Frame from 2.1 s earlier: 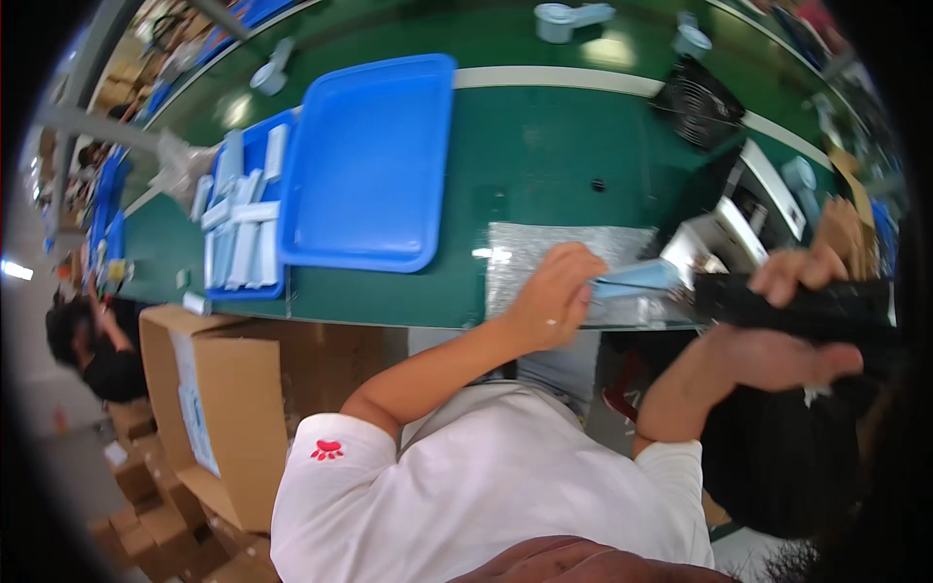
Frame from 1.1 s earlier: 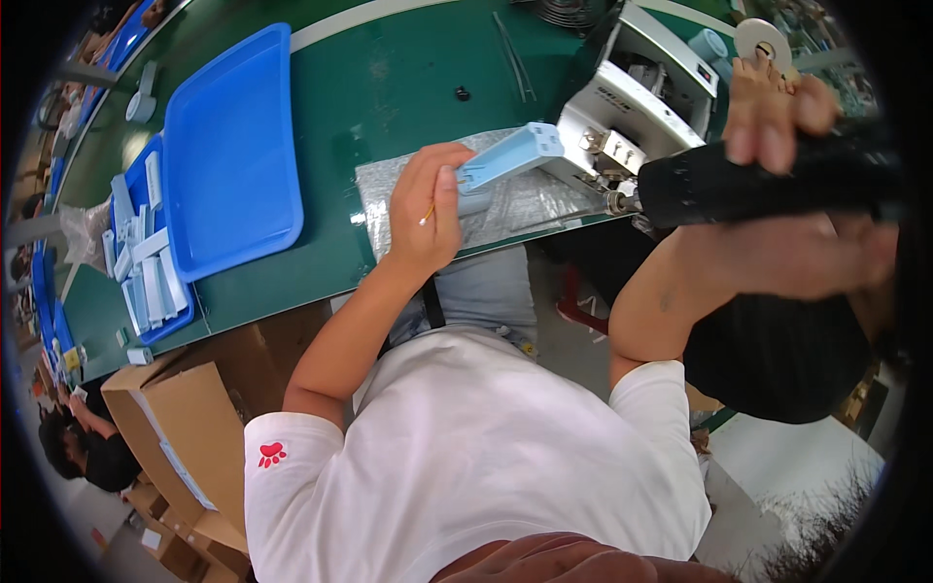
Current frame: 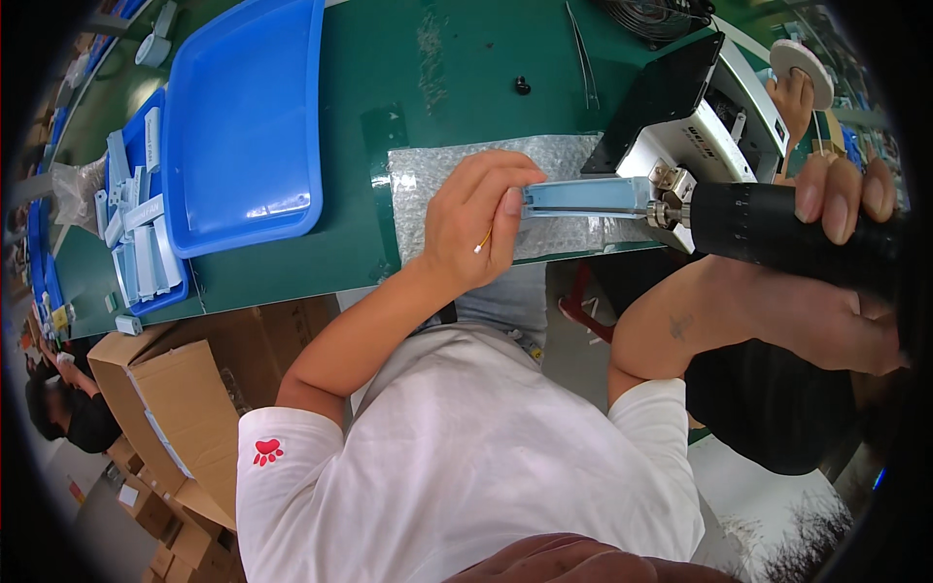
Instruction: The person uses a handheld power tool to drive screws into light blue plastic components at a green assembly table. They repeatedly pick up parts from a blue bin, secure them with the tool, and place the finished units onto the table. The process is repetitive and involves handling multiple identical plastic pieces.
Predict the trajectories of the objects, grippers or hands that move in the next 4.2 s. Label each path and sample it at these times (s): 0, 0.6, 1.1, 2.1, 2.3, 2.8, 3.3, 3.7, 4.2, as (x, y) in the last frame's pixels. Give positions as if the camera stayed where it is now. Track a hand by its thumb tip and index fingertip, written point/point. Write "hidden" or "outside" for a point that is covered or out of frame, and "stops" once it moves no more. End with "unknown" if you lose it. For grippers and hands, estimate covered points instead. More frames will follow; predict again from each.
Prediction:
black electric screwdriver: (795, 233) (793, 263) (876, 241) (806, 208) (798, 206) (797, 236) (797, 233) (796, 230) (789, 236)
light blue plastic component: (576, 198) (574, 218) (560, 181) (572, 193) (573, 195) (579, 209) (581, 210) (580, 208) hidden

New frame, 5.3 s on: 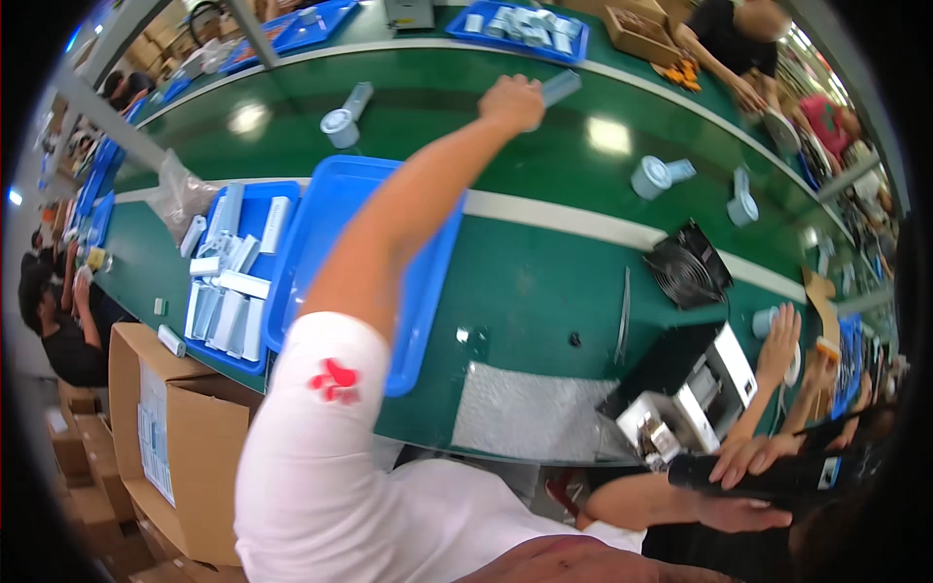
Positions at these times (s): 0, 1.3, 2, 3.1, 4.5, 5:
black electric screwdriver: (758, 475) (804, 456) (740, 504) (770, 458) (724, 496) (714, 461)
light blue plastic component: (344, 121) (548, 359) (579, 418) (538, 393) (578, 411) (583, 423)
left hand: (529, 92)/(516, 91) (520, 370)/(520, 369) (548, 419)/(559, 413) (521, 394)/(533, 381) (546, 416)/(557, 410) (547, 421)/(559, 414)
right hand: (781, 527)/(819, 430) (838, 485)/(845, 435) (786, 580)/(807, 486) (737, 482)/(800, 435) (806, 526)/(798, 472) (799, 520)/(783, 437)

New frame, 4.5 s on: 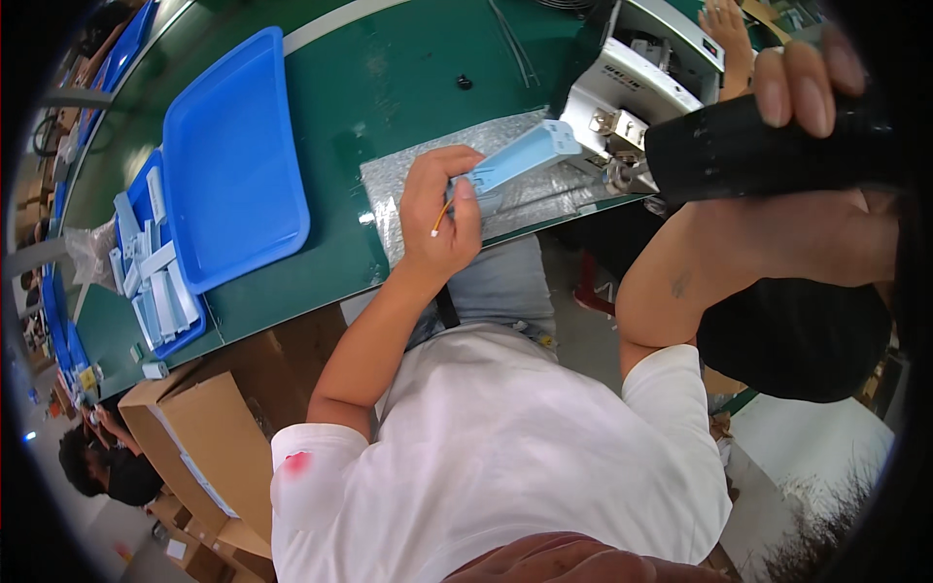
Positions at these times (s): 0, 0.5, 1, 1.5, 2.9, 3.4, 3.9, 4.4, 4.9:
black electric screwdriver: (765, 146) (711, 99) (705, 101) (713, 108) (789, 88) (743, 104) (726, 107) (729, 129) hidden
light blue plastic component: (510, 160) (518, 168) (521, 170) (525, 174) (520, 170) (527, 176) stops
left hand: (467, 180)/(476, 166) (469, 183)/(482, 169) (468, 185)/(481, 171) (469, 188)/(484, 171) (468, 185)/(480, 170) (476, 189)/(487, 172) (475, 188)/(485, 173) (472, 192)/(482, 174) (446, 175)/(457, 158)

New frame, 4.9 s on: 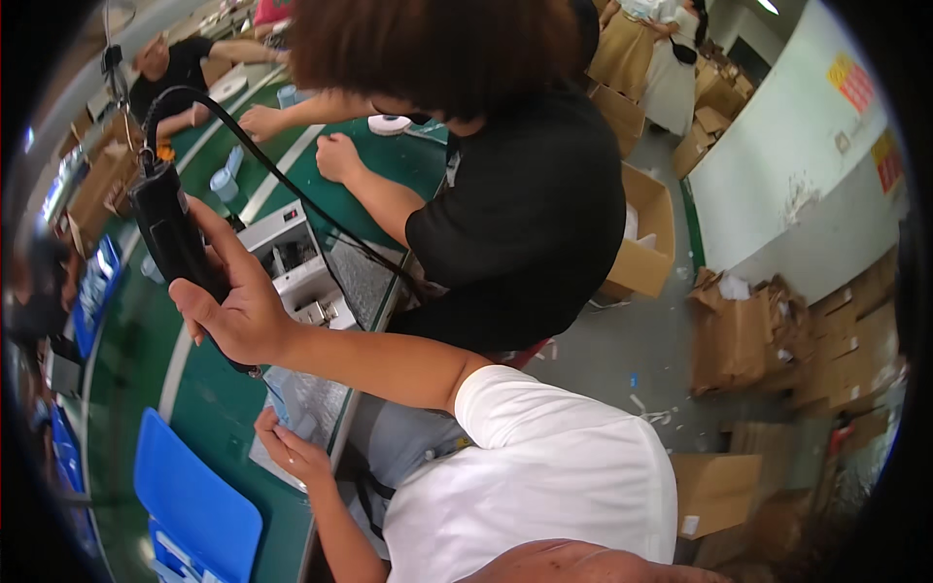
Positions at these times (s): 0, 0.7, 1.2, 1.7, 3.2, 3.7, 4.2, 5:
black electric screwdriver: (178, 248) (250, 164) (247, 177) (256, 178) (292, 163) (217, 259) (286, 272) (246, 283)
light blue plastic component: (289, 399) (173, 386) (110, 337) (111, 344) (111, 344) hidden hidden hidden
light blue plastic component: hidden (151, 265) (151, 265) (157, 248) (127, 279) hidden hidden hidden
light blue plastic component: hidden hidden (118, 523) (118, 523) (94, 493) (190, 422) (287, 395) (290, 397)
left hand: (276, 429)/(274, 415) (171, 394)/(175, 394) (120, 337)/(115, 349) (172, 264)/(157, 250) (104, 493)/(104, 500) (180, 444)/(189, 439) (279, 418)/(281, 409) (277, 425)/(282, 411)
right hand: (177, 288)/(197, 188) (242, 225)/(245, 173) (236, 230)/(253, 160) (238, 234)/(267, 155) (284, 134)/(276, 109) (177, 205)/(174, 172) (308, 156)/(228, 214) (238, 208)/(211, 223)

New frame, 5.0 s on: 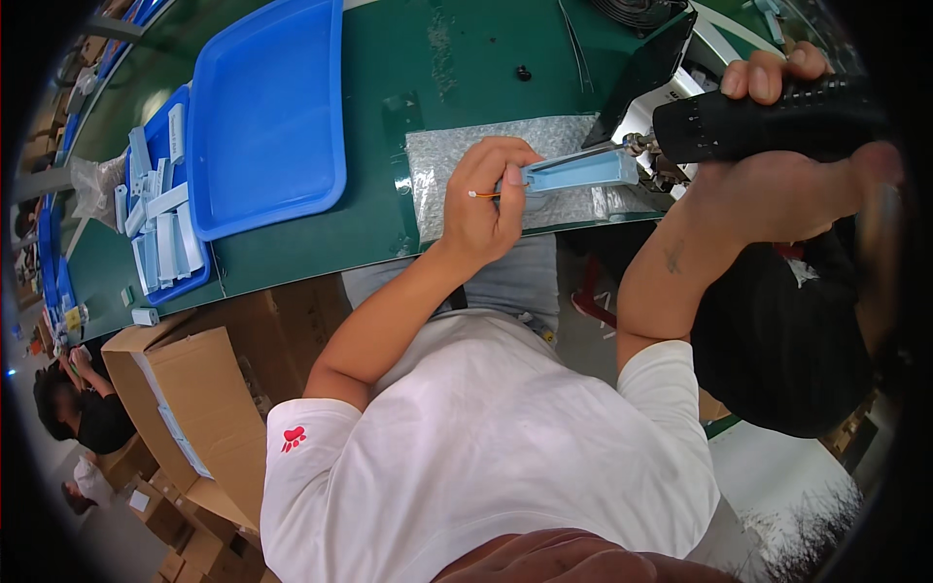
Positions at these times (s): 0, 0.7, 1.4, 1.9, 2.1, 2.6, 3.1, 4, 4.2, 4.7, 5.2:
black electric screwdriver: (765, 122) (804, 161) (821, 168) (771, 142) (766, 149) (758, 166) (843, 168) (786, 149) (772, 131) (762, 140) (778, 169)
light blue plastic component: (571, 173) (555, 160) (561, 161) (569, 165) (565, 164) (569, 170) (551, 150) (565, 165) (570, 166) stops
left hand: (511, 166)/(531, 162) (502, 158)/(521, 154) (504, 156)/(526, 149) (509, 160)/(532, 156) (505, 159)/(527, 157) (517, 165)/(535, 158) (491, 152)/(517, 146) (504, 163)/(528, 156) stops

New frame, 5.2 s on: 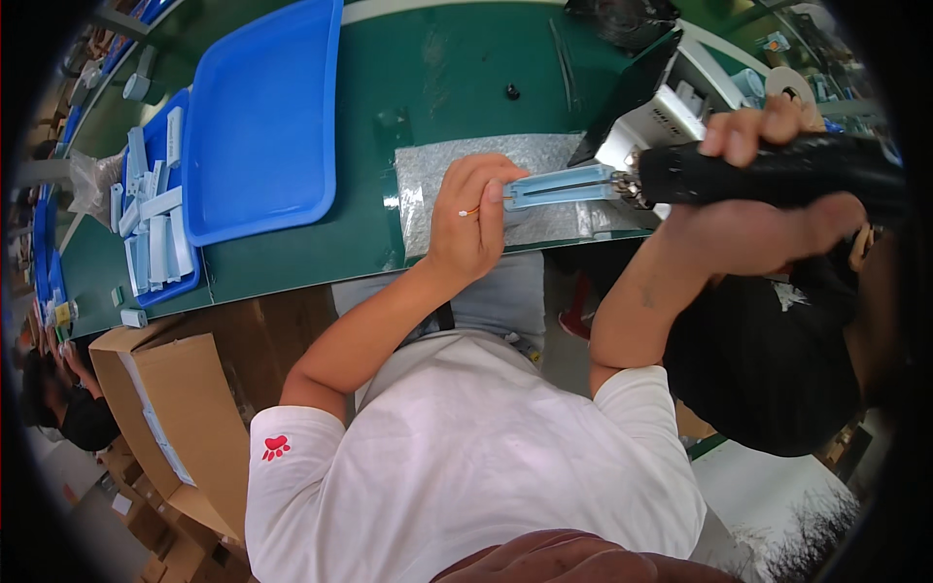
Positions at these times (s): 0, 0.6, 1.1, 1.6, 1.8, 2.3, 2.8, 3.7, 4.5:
black electric screwdriver: (758, 173) (819, 123) (814, 132) (793, 135) (810, 141) (856, 161) (858, 104) (839, 104) (826, 82)
light blue plastic component: (554, 187) (434, 15) outside outside stops
light blue plastic component: (138, 82) (138, 82) (138, 82) (138, 82) (142, 66) (150, 9) (400, 94) (515, 144) (519, 153)
left hand: (494, 181)/(516, 176) outside/(408, 15) outside (171, 40)/(153, 41) (159, 67)/(143, 71) (144, 20)/(147, 24) (340, 88)/(353, 86) (466, 146)/(465, 147) (464, 152)/(465, 144)
right hand: (862, 245)/(775, 101) (848, 154)/(822, 85) (778, 130)/(759, 102) (788, 125)/(796, 115) (815, 116)/(826, 102) unknown

